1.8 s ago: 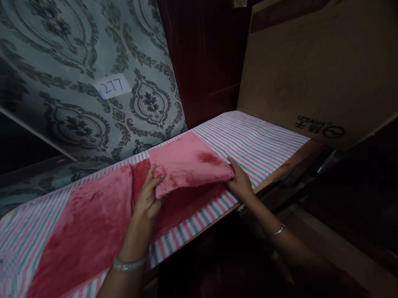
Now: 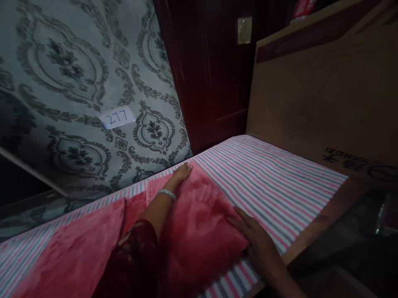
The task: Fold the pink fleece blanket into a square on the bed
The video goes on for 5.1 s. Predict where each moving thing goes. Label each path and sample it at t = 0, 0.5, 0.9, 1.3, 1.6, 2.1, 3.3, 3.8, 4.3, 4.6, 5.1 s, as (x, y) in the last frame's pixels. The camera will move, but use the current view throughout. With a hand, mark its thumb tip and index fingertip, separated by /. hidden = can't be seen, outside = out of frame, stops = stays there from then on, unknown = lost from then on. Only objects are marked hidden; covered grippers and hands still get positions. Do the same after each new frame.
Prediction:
pink fleece blanket: (143, 236) (156, 222) (151, 229) (144, 259) (144, 259) (144, 259) (139, 269) (139, 266) (132, 273) (130, 272) (138, 267)
left hand: (191, 165)/(189, 166) (196, 163)/(193, 165) (195, 163)/(192, 165) (182, 183)/(177, 174) (177, 194)/(168, 184) unknown
right hand: (249, 239)/(228, 215) (243, 231)/(231, 210) (246, 238)/(231, 223) (247, 223)/(235, 202) (188, 239)/(178, 214) (189, 248)/(179, 225) (164, 294)/(153, 265) (165, 295)/(153, 266) (114, 240)/(122, 226) (114, 222)/(116, 205) (131, 211)/(127, 199)

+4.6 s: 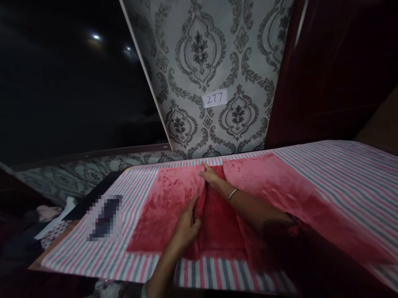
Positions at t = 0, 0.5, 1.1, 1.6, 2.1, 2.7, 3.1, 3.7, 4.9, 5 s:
left hand: (196, 218)/(198, 195) (209, 220)/(210, 194) (214, 234)/(209, 208) (181, 208)/(188, 197) (173, 196)/(169, 188) (172, 174)/(172, 167) (178, 177)/(176, 171) (173, 200)/(174, 188) (251, 160)/(241, 151) (251, 164)/(240, 156)
right hand: (198, 174)/(198, 163) (207, 172)/(203, 163) (195, 182)/(196, 171) (188, 182)/(188, 172) (182, 201)/(182, 187) (182, 179)/(181, 171) (192, 179)/(199, 168) (169, 234)/(173, 204) (263, 159)/(261, 151) (260, 162)/(257, 154)

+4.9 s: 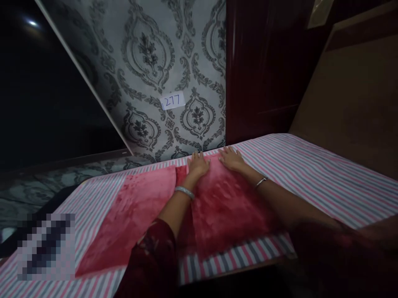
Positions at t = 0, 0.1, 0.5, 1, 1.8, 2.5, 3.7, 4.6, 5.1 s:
left hand: (208, 160)/(201, 153) (210, 164)/(202, 157) (207, 167)/(199, 161) (217, 177)/(207, 166) (229, 209)/(218, 188) (235, 239)/(228, 209) (107, 232)/(101, 228) (112, 233)/(107, 226) (105, 212)/(109, 207)
right hand: (219, 158)/(218, 151) (217, 161)/(216, 154) (217, 165)/(218, 159) (218, 166)/(218, 158) (230, 190)/(227, 177) (234, 193)/(230, 179) (180, 220)/(171, 199) (180, 218)/(167, 215) (162, 221)/(161, 206)

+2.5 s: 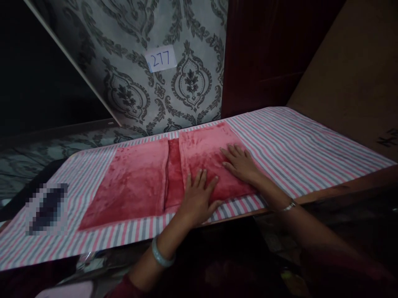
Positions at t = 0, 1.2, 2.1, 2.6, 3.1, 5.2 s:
pink fleece blanket: (175, 174) (175, 174) (177, 176) (172, 175) (208, 166) (211, 167)
left hand: (220, 199)/(216, 176) (102, 198)/(96, 195) (107, 198)/(102, 194) (93, 178)/(99, 175) (226, 140)/(226, 135) (225, 118)/(220, 121)
right hand: (223, 163)/(221, 150) (171, 185)/(162, 168) (171, 184)/(159, 182) (155, 187)/(154, 175) (234, 139)/(214, 145) (249, 171)/(254, 159)

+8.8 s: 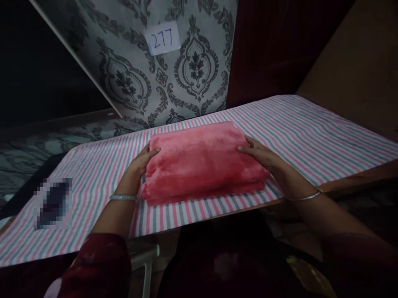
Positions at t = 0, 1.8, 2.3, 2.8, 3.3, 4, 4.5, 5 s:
left hand: (162, 148)/(159, 141) (141, 189)/(144, 185) (143, 182)/(141, 174) (139, 177)/(133, 167) (184, 173)/(173, 155) (182, 171)/(172, 154) (182, 131)/(174, 127) (177, 137)/(174, 135)
right hand: (238, 145)/(235, 137) (252, 174)/(252, 160) (248, 169)/(250, 155) (251, 164)/(249, 147) (198, 172)/(192, 155) (200, 166)/(193, 152) (194, 130)/(197, 129) (196, 134)/(200, 134)

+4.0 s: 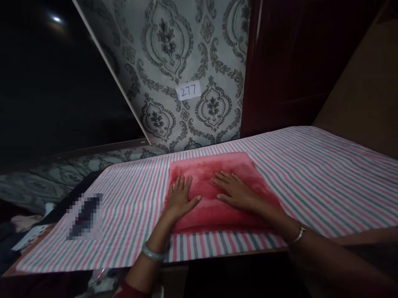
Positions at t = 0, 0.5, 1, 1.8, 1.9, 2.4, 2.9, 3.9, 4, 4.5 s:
pink fleece blanket: (215, 192) (215, 192) (215, 192) (215, 192) (215, 192) (215, 192) (213, 192) (194, 188) stops
left hand: (200, 195)/(190, 178) (200, 158)/(194, 153) (196, 162)/(193, 160) (186, 162)/(181, 163) (185, 162)/(181, 163) (184, 162)/(179, 162) (176, 182)/(173, 179) (159, 190)/(156, 183) (156, 193)/(155, 190) (148, 216)/(144, 218)
right hand: (217, 192)/(211, 178) (212, 157)/(214, 156) (213, 160)/(216, 160) (224, 156)/(227, 159) (224, 156)/(227, 159) (229, 155)/(228, 150) (259, 172)/(259, 167) (231, 169)/(232, 161) (236, 171)/(234, 166) (248, 193)/(246, 190)

